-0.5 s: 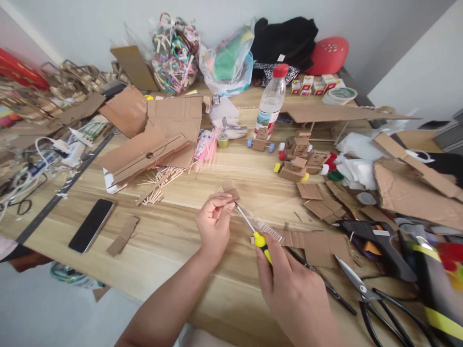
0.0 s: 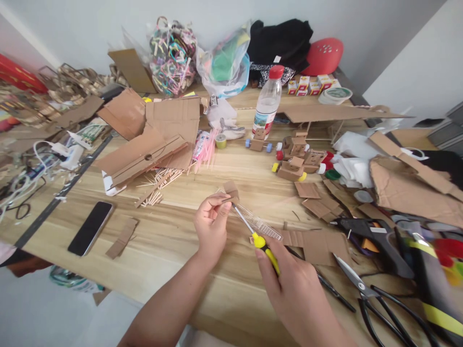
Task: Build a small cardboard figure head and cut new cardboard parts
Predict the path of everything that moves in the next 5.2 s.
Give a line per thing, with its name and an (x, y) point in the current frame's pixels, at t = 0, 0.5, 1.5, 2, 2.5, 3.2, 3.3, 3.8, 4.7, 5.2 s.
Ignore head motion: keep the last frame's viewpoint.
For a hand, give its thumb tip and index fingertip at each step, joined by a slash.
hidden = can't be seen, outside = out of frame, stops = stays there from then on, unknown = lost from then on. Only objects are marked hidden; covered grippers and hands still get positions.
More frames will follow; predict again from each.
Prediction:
right hand: (258, 247)/(248, 243) (257, 249)/(248, 239) (255, 252)/(250, 239) (257, 246)/(244, 260) (254, 243)/(244, 261) (254, 245)/(243, 254) (251, 247)/(246, 248) (249, 247)/(250, 255) (243, 248)/(250, 252) (247, 243)/(243, 259)

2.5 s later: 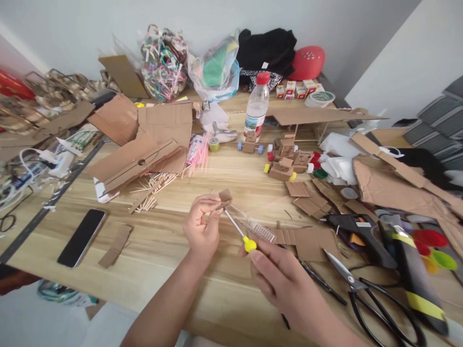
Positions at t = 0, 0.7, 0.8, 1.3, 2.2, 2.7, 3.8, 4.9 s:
small folded cardboard strip: (224, 199) (227, 199) (226, 199) (226, 201) (224, 197) (222, 198) (224, 198) (232, 203)
right hand: (247, 243)/(239, 261) (248, 245)/(238, 255) (245, 247)/(241, 248) (243, 248)/(245, 256) (237, 249)/(244, 252) (241, 243)/(238, 260) (238, 245)/(240, 256) (238, 237)/(230, 253)

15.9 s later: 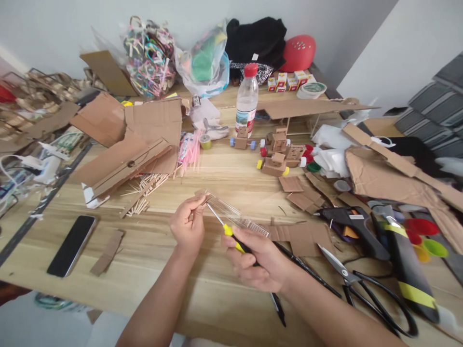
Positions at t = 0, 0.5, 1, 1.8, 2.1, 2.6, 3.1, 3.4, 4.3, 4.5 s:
yellow and black screwdriver: (231, 233) (226, 234) (225, 230) (225, 229) (219, 237) (226, 231) (229, 228) (224, 237) (259, 206) (264, 206)
small folded cardboard strip: (203, 197) (204, 197) (221, 205) (228, 214) (217, 204) (231, 214) (232, 213) (213, 203) (223, 209) (226, 211)
left hand: (202, 201)/(207, 201) (201, 201)/(208, 201) (215, 212)/(230, 208) (223, 218)/(237, 215) (216, 211)/(226, 207) (220, 213)/(233, 211) (224, 214)/(238, 213) (215, 208)/(225, 205) (212, 197)/(212, 200) (214, 197)/(215, 195)
right hand: (223, 222)/(229, 245) (224, 224)/(232, 244) (229, 218)/(229, 242) (229, 224)/(234, 244) (225, 226)/(229, 248) (227, 223)/(228, 244) (228, 221)/(233, 238) (224, 227)/(229, 246) (232, 215)/(255, 215) (236, 214)/(258, 217)

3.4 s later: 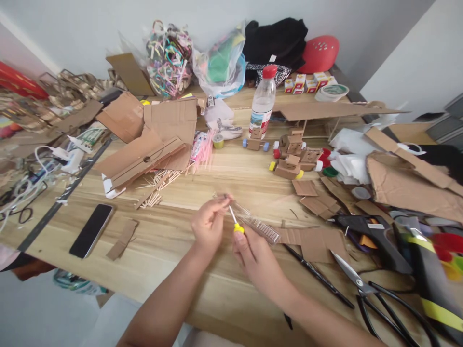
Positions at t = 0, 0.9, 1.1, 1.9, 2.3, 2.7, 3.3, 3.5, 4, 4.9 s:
yellow and black screwdriver: (239, 229) (275, 203) (280, 204) (241, 223) (237, 226) (245, 222) (224, 244) (222, 254) stops
small folded cardboard strip: (225, 200) (234, 207) (236, 209) (219, 192) (217, 193) (242, 212) (192, 187) (177, 180) (225, 202) (229, 198)
left hand: (226, 205)/(237, 202) (224, 194)/(224, 197) (225, 195)/(226, 193) (215, 191)/(214, 194) (215, 195)/(220, 194) (230, 215)/(247, 215) (189, 188)/(189, 191) (174, 182)/(172, 189) (229, 202)/(228, 203) (224, 200)/(224, 198)
right hand: (235, 223)/(238, 244) (244, 212)/(266, 215) (247, 213)/(270, 218) (239, 221)/(247, 239) (235, 221)/(243, 245) (238, 219)/(246, 237) (222, 236)/(224, 258) (224, 256)/(224, 260) (275, 203)/(262, 208) (263, 234)/(253, 238)

